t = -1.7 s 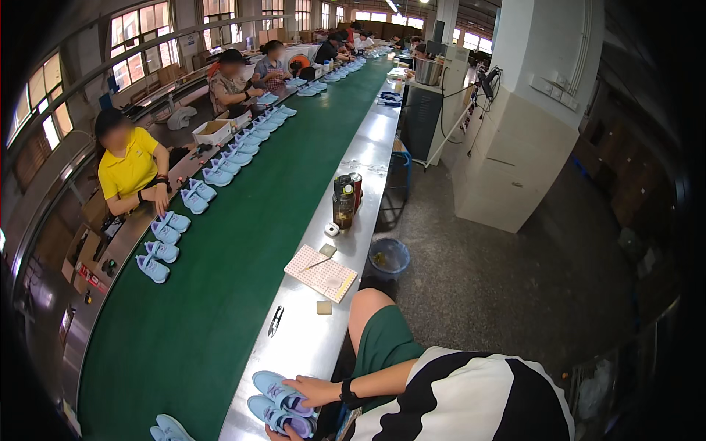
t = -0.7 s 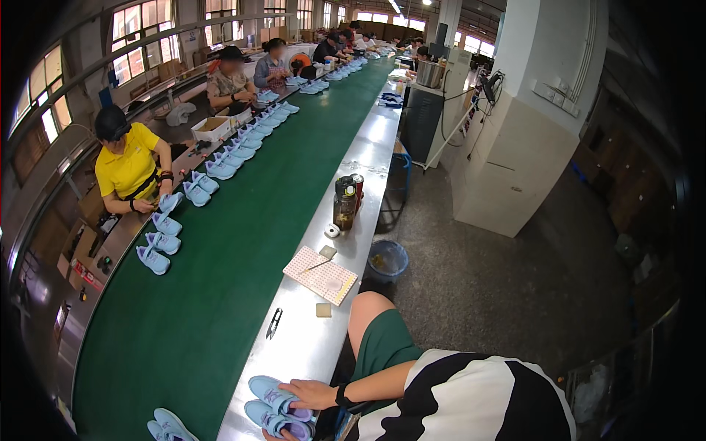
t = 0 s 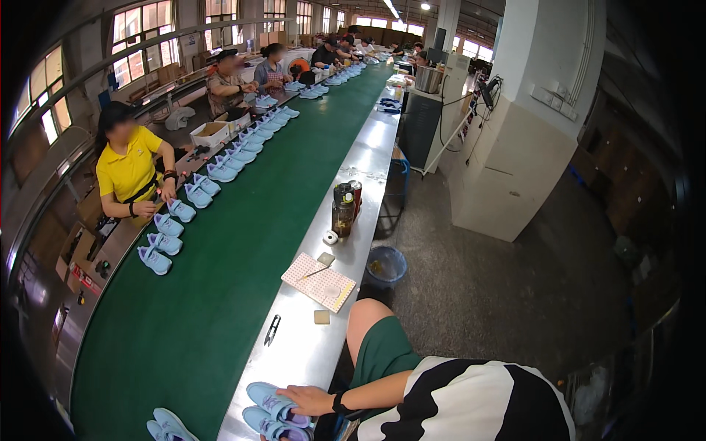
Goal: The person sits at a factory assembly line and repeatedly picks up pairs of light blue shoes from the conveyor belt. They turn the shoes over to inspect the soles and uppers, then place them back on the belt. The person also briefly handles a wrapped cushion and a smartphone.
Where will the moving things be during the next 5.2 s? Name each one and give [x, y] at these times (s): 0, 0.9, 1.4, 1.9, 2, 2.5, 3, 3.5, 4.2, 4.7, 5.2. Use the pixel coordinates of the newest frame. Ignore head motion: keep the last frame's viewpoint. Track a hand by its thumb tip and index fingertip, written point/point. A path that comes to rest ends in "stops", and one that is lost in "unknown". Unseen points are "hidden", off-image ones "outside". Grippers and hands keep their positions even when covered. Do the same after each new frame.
pair of light blue sneakers: [277, 413] [273, 405] [274, 405] [273, 406] [273, 406] [273, 407] [285, 414] [284, 400] [284, 401] [284, 402] [284, 408]
right hand: [293, 411]/[276, 390] [291, 407]/[275, 387] [291, 408]/[275, 387] [291, 409]/[275, 388] [291, 409]/[275, 388] [290, 408]/[274, 389] [302, 406]/[284, 393] [301, 390]/[284, 373] [300, 391]/[284, 374] [301, 392]/[284, 375] [298, 401]/[284, 383]

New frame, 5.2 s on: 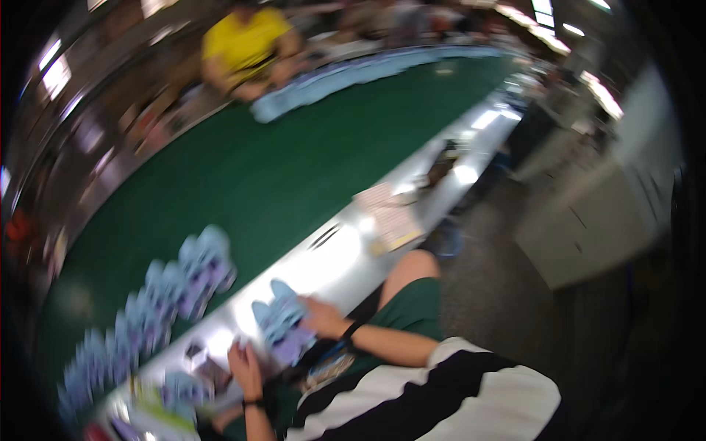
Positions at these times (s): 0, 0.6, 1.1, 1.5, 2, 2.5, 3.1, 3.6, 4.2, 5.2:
pair of light blue sneakers: [284, 322] [281, 308] [281, 300] [279, 301] [276, 302] [276, 300] [274, 300] stops
left hand: [249, 348]/[237, 342] [266, 344]/[246, 334] [265, 342]/[246, 333] [264, 343]/[245, 333] [264, 343]/[244, 333] [263, 341]/[245, 332] [262, 342]/[244, 332] [262, 342]/[243, 332] [261, 343]/[242, 332] [256, 340]/[240, 330]
right hand: [301, 322]/[298, 298] [300, 330]/[294, 304] [297, 331]/[293, 302] [296, 331]/[292, 302] [294, 332]/[291, 303] [293, 330]/[290, 302] [292, 330]/[289, 302] [291, 330]/[288, 302] [290, 329]/[287, 301] [286, 328]/[283, 300]

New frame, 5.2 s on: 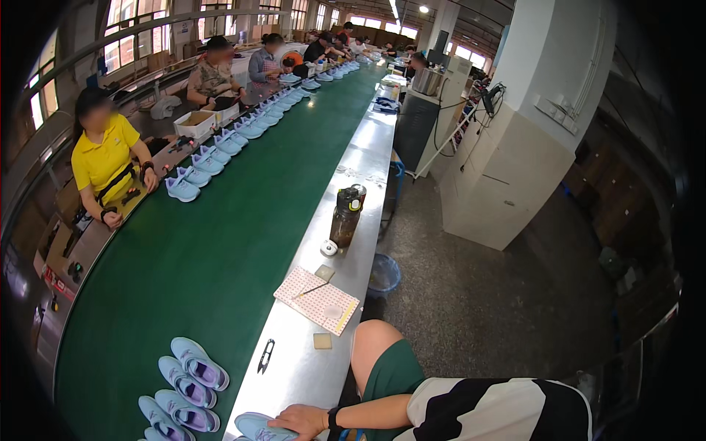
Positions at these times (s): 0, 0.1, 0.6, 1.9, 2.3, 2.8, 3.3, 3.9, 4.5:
pair of light blue sneakers: [258, 428] [256, 429] [254, 428] outside [280, 422] outside outside outside [271, 430]
right hand: outside/[271, 422] outside/[269, 422] outside/[269, 423] [289, 439]/[269, 419] [306, 405]/[288, 390] [317, 434]/[281, 408] [317, 438]/[277, 419] [314, 437]/[285, 421] [270, 424]/[262, 413]

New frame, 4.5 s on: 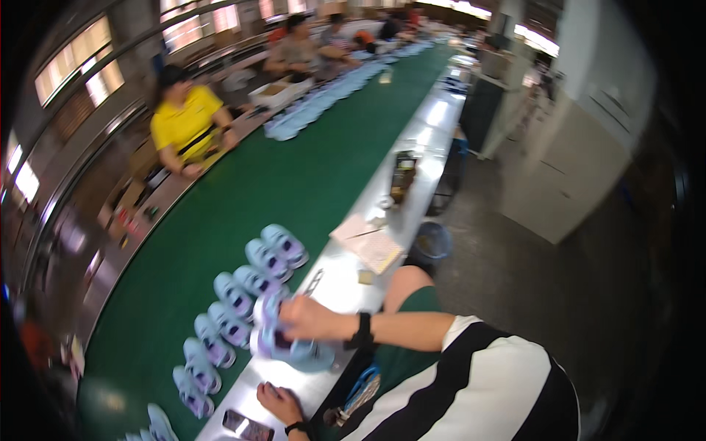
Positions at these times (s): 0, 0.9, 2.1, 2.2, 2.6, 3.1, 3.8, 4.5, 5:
pair of light blue sneakers: [287, 334] [213, 203] stops
pair of light blue sneakers: [277, 252] [285, 247] [311, 359] [314, 345] [295, 346] [283, 354] [308, 367] [299, 385] [299, 385]
black thread snips: [314, 282] [314, 282] [314, 282] [314, 282] [314, 282] [314, 282] [324, 267] [291, 359] [284, 376]
left hand: [278, 390]/[268, 385] [280, 394]/[267, 388] [305, 391]/[297, 380] [310, 381]/[298, 367] [304, 389]/[272, 373] [294, 375]/[253, 366] [305, 384]/[298, 373] [287, 382]/[289, 381] [283, 383]/[285, 382]
right hand: [289, 334]/[286, 323] [286, 265]/[285, 253] [336, 355]/[322, 348] [346, 343]/[328, 331] [349, 335]/[322, 310] [321, 339]/[302, 306] [330, 271]/[327, 263] [294, 373]/[292, 360] [293, 381]/[284, 372]

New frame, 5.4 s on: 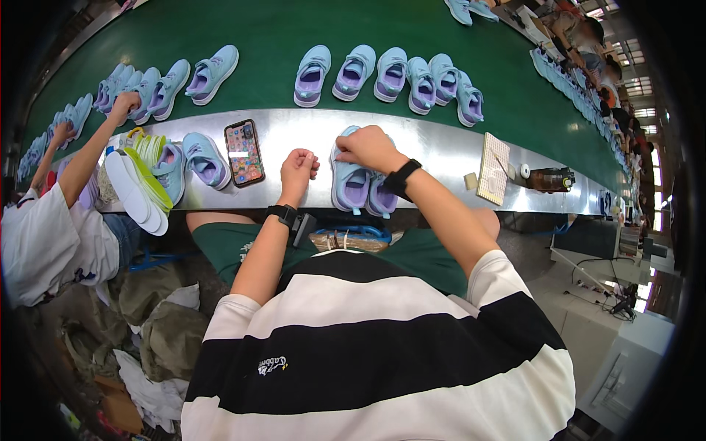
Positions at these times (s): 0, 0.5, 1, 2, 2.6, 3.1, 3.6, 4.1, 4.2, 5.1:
pair of light blue sneakers: [363, 174] [363, 174] [354, 167] [481, 14] stops
pair of light blue sneakers: [456, 89] [456, 89] [456, 89] [452, 94] [461, 88] [317, 168] [311, 171] [312, 153] [317, 149] [354, 143]
black thread snips: [341, 149] [384, 152] [427, 158] stops
left hand: [312, 153]/[313, 156] [301, 129]/[296, 115] [285, 156]/[285, 148] [279, 156]/[272, 144] [273, 156]/[268, 144] [302, 177]/[290, 150] [299, 188]/[289, 161] [308, 182]/[298, 156] [312, 178]/[302, 152] [328, 147]/[329, 124]
right hand: [341, 157]/[348, 146] [392, 171]/[385, 157] [353, 184]/[351, 178] [441, 113]/[455, 101] [452, 97]/[463, 94] [315, 206]/[315, 191] [331, 189]/[345, 158] [348, 171]/[339, 154] [355, 169]/[345, 151] [383, 168]/[402, 135]

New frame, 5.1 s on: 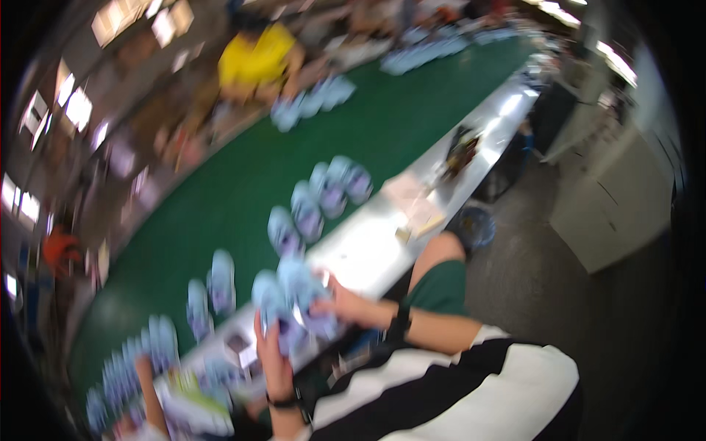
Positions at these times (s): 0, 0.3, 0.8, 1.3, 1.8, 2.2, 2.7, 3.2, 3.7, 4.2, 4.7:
pair of light blue sneakers: [295, 302] [297, 295] [313, 307] [305, 301] [255, 143] [267, 150] [267, 150] [267, 150] [267, 150] [267, 150] hidden
pair of light blue sneakers: [340, 183] [340, 183] [340, 183] [340, 183] [340, 183] [351, 173] [317, 249] [313, 326] [312, 310] [286, 297] [288, 299]
left hand: [272, 325]/[264, 310] [267, 308]/[269, 302] [292, 328]/[297, 322] [288, 337]/[280, 332] [286, 340]/[279, 333] [285, 345]/[278, 338] [278, 339]/[269, 333] [302, 349]/[290, 341] [294, 333]/[295, 321] [289, 338]/[268, 318] [272, 310]/[263, 306]
right hand: [311, 310]/[311, 273] [299, 280]/[302, 262] [333, 318]/[320, 310] [314, 299]/[313, 288] [326, 143]/[331, 134] [356, 200]/[358, 184] [323, 297]/[319, 279] [332, 327]/[331, 298] [338, 312]/[328, 305] [340, 305]/[316, 278] [306, 290]/[309, 263]

